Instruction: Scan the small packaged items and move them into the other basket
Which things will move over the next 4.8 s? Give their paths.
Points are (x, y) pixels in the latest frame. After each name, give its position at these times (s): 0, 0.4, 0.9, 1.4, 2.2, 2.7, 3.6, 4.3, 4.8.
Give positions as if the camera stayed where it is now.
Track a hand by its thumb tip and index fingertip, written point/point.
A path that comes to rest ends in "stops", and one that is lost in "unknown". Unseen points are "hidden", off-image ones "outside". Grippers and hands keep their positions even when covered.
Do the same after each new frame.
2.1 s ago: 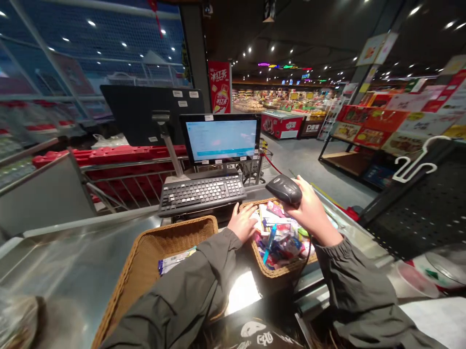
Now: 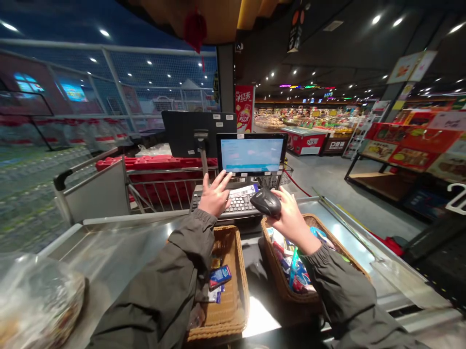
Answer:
black handheld barcode scanner: (267, 203) (261, 206) (261, 207) (260, 211) (242, 222) (237, 228) (304, 209) (322, 209) (321, 209)
white and blue stick packet: (242, 191) (239, 192) (238, 194) (229, 201) (210, 227) (211, 255) hidden (213, 261) (213, 261)
left hand: (231, 197)/(229, 198) (228, 198)/(227, 198) (228, 198)/(227, 199) (221, 206)/(218, 208) (205, 233)/(203, 234) (205, 254)/(205, 256) (277, 242)/(275, 234) (303, 237)/(307, 231) (301, 234)/(307, 230)
right hand: (272, 217)/(266, 202) (267, 221)/(261, 205) (267, 223)/(260, 207) (265, 226)/(259, 211) (247, 236)/(241, 222) (243, 242)/(235, 227) (303, 223)/(302, 203) (323, 222)/(320, 203) (322, 222)/(320, 203)

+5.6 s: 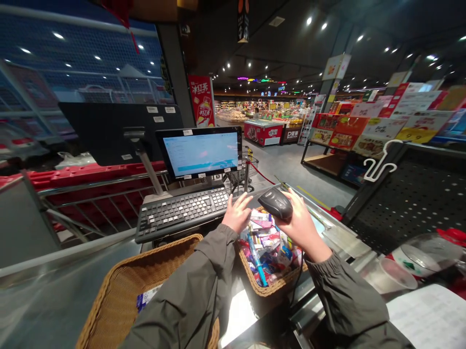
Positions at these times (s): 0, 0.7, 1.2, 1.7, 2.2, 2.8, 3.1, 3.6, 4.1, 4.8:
black handheld barcode scanner: (276, 205) (245, 203) (222, 212) (219, 216) (216, 216) (203, 222) (194, 230) (192, 231) (199, 231) (267, 208)
white and blue stick packet: (259, 215) (208, 205) (183, 205) (178, 205) (173, 208) (156, 232) (149, 250) (161, 279) (161, 290) (161, 290)
left hand: (249, 215)/(250, 216) (203, 208)/(202, 204) (179, 206)/(179, 201) (174, 205)/(175, 201) (171, 209)/(172, 205) (157, 234)/(158, 229) (152, 249)/(154, 245) (160, 277)/(162, 277) (169, 283)/(169, 278) (247, 241)/(251, 237)
right hand: (277, 218)/(276, 198) (248, 219)/(245, 197) (229, 227)/(222, 210) (227, 232)/(219, 214) (223, 233)/(216, 216) (211, 239)/(203, 222) (202, 245)/(195, 231) (199, 246)/(191, 230) (204, 245)/(198, 227) (267, 223)/(264, 203)

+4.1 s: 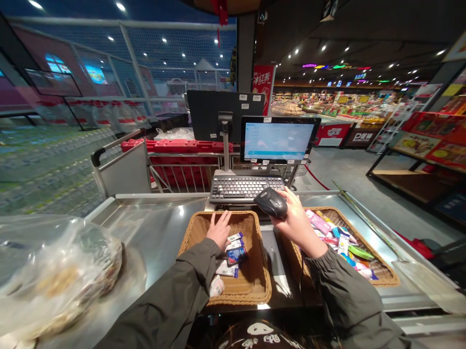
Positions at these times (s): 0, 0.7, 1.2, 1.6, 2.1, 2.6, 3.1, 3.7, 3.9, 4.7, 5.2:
black handheld barcode scanner: (272, 204) (348, 202) (352, 203) (349, 200) (315, 195) (289, 196) (284, 197) (282, 200) (280, 205) (265, 210) (263, 209)
blue pen: (308, 254) (308, 254) (308, 254) (316, 219) (293, 181) (277, 180) (276, 180) (268, 189) (261, 196) (243, 225) (240, 237)
left hand: (229, 238)/(230, 234) (302, 230)/(306, 229) (311, 233)/(316, 233) (300, 209)/(296, 211) (274, 180)/(276, 183) (256, 179)/(260, 181) (255, 179)/(259, 180) (250, 188)/(253, 189) (244, 195)/(247, 195) (228, 224)/(231, 225) (226, 235)/(228, 236)
right hand: (275, 216)/(271, 201) (346, 216)/(345, 197) (351, 219)/(350, 195) (348, 216)/(347, 194) (317, 209)/(316, 192) (296, 211)/(290, 194) (292, 213)/(286, 194) (288, 216)/(282, 199) (285, 220)/(280, 205) (270, 223)/(266, 210) (269, 222)/(265, 208)

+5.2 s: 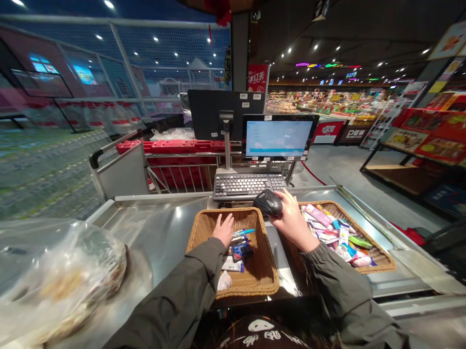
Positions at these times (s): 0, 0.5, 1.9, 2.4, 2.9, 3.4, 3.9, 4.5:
black handheld barcode scanner: (268, 204) (275, 204) (364, 192) (363, 193) (330, 189) (296, 188) (292, 190) (291, 191)
flat pink packet: (318, 215) (318, 215) (318, 215) (321, 209) (300, 185) (274, 181) (270, 181) (269, 182)
left hand: (230, 231)/(233, 232) (236, 241)/(236, 233) (309, 213)/(322, 206) (313, 210)/(322, 198) (288, 187)/(290, 182) (264, 184)/(266, 180) (260, 184)/(263, 180) (259, 186)/(262, 181)
right hand: (274, 216)/(269, 203) (281, 215)/(276, 202) (364, 204)/(367, 185) (363, 206)/(366, 187) (332, 202)/(330, 184) (301, 201)/(296, 187) (297, 204)/(292, 188) (296, 205)/(291, 190)

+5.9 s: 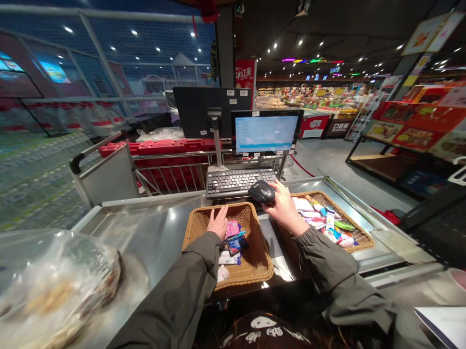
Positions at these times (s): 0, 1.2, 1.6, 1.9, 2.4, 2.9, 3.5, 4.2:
black handheld barcode scanner: (262, 193) (327, 185) (327, 186) (326, 186) (329, 188) (339, 188) (314, 183) (280, 188)
white packet with red edge: hidden (306, 202) (306, 202) (306, 202) (306, 202) (313, 202) (287, 177) (261, 178)
left hand: (225, 233)/(227, 224) (300, 202)/(295, 199) (301, 202)/(296, 201) (300, 203)/(296, 201) (302, 204)/(295, 203) (304, 201)/(304, 202) (276, 176)/(277, 178) (249, 179)/(251, 181)
right hand: (266, 205)/(261, 192) (330, 196)/(328, 181) (331, 197)/(329, 183) (329, 197)/(327, 183) (332, 198)/(331, 184) (340, 199)/(339, 186) (318, 195)/(314, 182) (288, 202)/(281, 184)

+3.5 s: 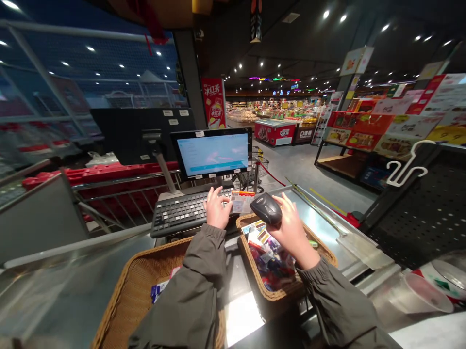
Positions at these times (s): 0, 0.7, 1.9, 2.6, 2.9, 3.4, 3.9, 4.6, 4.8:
black handheld barcode scanner: (267, 209) (223, 225) (196, 233) (188, 233) (193, 230) (253, 211) (277, 208) (273, 206) (274, 206)
white packet with red edge: (242, 203) (208, 210) (165, 251) (160, 285) stops
left hand: (230, 203)/(231, 205) (194, 214)/(196, 216) (148, 254)/(151, 257) (146, 282)/(154, 281) (155, 267)/(157, 262) (226, 243)/(221, 234) (251, 248)/(253, 222) (255, 237)/(258, 227) (251, 233)/(260, 216)
right hand: (271, 224)/(267, 209) (233, 242)/(224, 220) (201, 250)/(195, 232) (193, 249)/(187, 232) (197, 246)/(193, 227) (252, 225)/(251, 205) (279, 223)/(277, 202) (276, 219)/(273, 200) (276, 219)/(273, 201)

